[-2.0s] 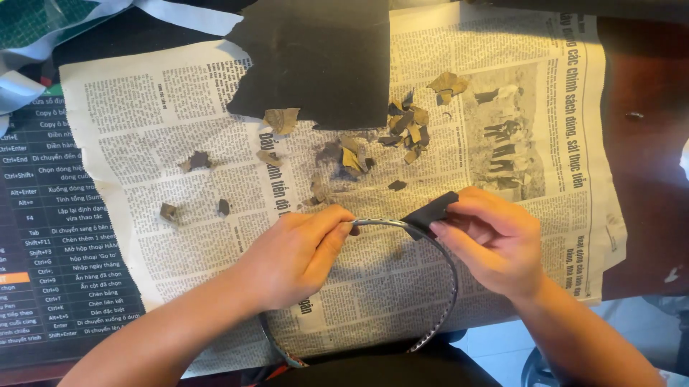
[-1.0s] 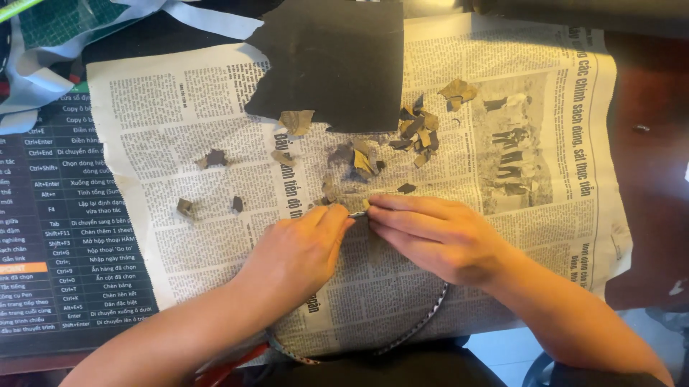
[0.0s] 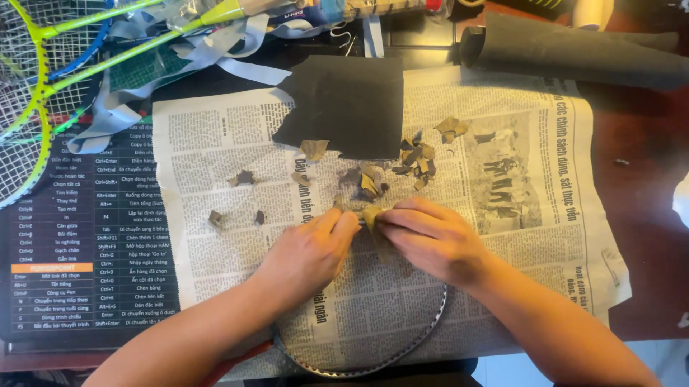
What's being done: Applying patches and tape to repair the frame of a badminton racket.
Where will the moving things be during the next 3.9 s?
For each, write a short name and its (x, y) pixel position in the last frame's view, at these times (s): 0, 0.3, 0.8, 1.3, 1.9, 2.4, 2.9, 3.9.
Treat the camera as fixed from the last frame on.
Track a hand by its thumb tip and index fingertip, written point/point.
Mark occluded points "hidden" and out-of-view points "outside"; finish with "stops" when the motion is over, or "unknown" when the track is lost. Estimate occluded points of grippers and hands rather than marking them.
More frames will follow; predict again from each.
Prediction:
unstrung badminton racket: (360, 299) (354, 302) (355, 295) (355, 292) (356, 289) (356, 288) stops
small folded strip of sandpaper: (375, 224) (379, 230) (383, 221) (384, 214) (383, 220) (387, 222) (385, 220) (371, 209)
left hand: (347, 238)/(344, 233) (350, 232)/(336, 229) (341, 230)/(335, 223) (338, 232)/(337, 222) (339, 228)/(338, 221) (337, 232)/(337, 223) (338, 229)/(336, 222) (348, 224)/(333, 222)

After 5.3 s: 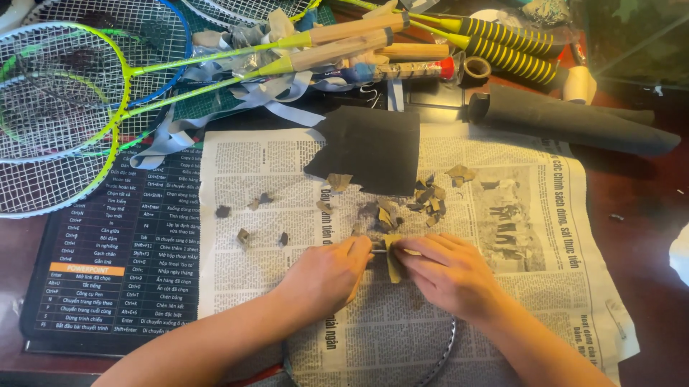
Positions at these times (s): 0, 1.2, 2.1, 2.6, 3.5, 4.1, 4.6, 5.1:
small folded strip of sandpaper: (392, 254) (387, 253) (386, 249) (424, 243) (414, 259) (411, 261) (405, 255) (399, 253)
left hand: (366, 265)/(358, 258) (370, 267)/(358, 262) (367, 265)/(357, 261) (369, 266)/(358, 262) (353, 272)/(369, 253) stops
right hand: (407, 270)/(398, 254) (402, 273)/(395, 254) (395, 267)/(389, 249) (428, 249)/(432, 246) (422, 289)/(414, 276) (419, 288)/(414, 275) (410, 279)/(408, 267) (408, 280)/(403, 268)

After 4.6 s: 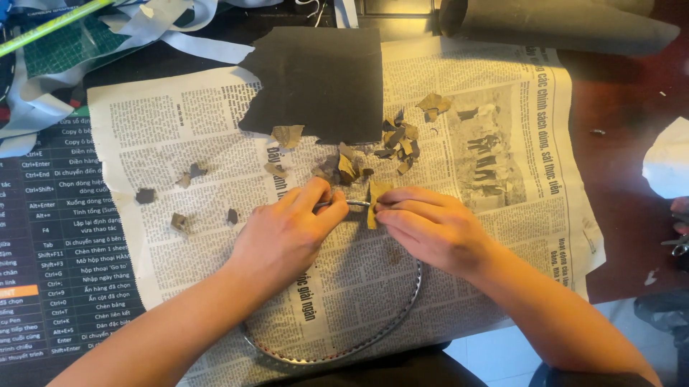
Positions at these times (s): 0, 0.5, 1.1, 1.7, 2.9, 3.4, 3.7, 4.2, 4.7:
right hand: (384, 225)/(382, 215) (382, 226)/(375, 217) (398, 232)/(392, 223) (401, 230)/(391, 220) (386, 225)/(377, 211) (389, 225)/(377, 210) (399, 230)/(385, 211) (389, 219)/(376, 200) (388, 212)/(382, 196)

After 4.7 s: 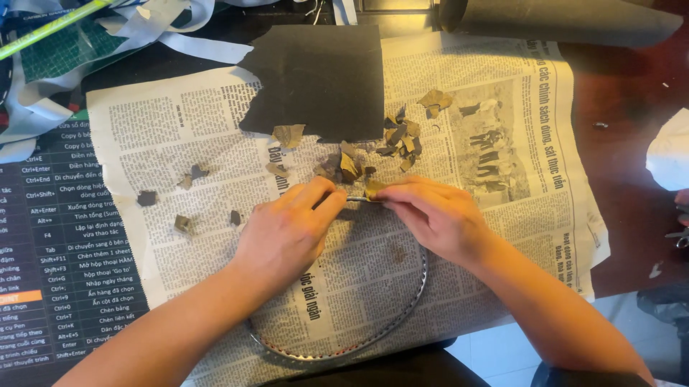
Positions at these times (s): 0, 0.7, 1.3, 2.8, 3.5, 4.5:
small folded strip of sandpaper: (375, 191) (397, 204) (393, 202) (381, 198) (388, 204) (399, 207)
right hand: (388, 208)/(382, 192) (415, 229)/(403, 210) (402, 223)/(397, 208) (392, 237)/(381, 217) (403, 236)/(394, 214) (411, 241)/(402, 219)

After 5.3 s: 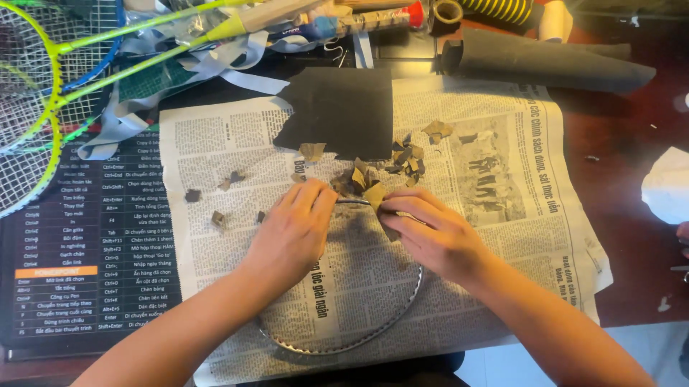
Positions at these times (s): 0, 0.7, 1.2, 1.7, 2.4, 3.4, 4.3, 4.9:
small folded strip of sandpaper: (379, 204) (370, 196) (373, 188) (377, 185) (356, 180) (392, 191) (384, 192) (392, 197)
left hand: (319, 223)/(330, 201) (343, 212)/(345, 199) (340, 207)/(341, 196) (336, 203)/(339, 195) (337, 203)/(338, 196) (342, 206)/(340, 199) (342, 205)/(342, 195) (340, 208)/(347, 194)
right hand: (398, 230)/(384, 215) (389, 234)/(379, 218) (386, 220)/(378, 206) (388, 217)/(376, 205) (376, 213)/(359, 198) (393, 201)/(399, 196) (388, 246)/(389, 217) (383, 214)/(383, 194)

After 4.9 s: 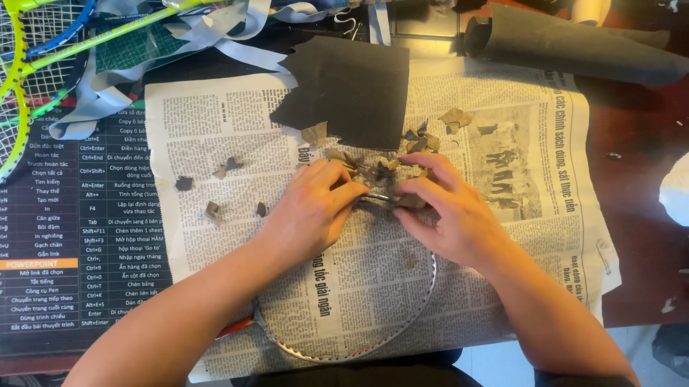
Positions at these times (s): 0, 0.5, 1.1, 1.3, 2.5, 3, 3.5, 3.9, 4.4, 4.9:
small folded strip of sandpaper: (410, 198) (418, 202) (397, 201) (406, 209) (383, 198) (401, 203) (408, 204) (408, 206) (402, 205) (393, 203)
right hand: (399, 215)/(401, 195) (406, 215)/(406, 200) (392, 203)/(397, 195) (397, 213)/(403, 208) (377, 204)/(385, 194) (393, 208)/(398, 203) (399, 211)/(406, 204) (399, 214)/(404, 207) (394, 211)/(400, 204) (386, 208)/(390, 204)

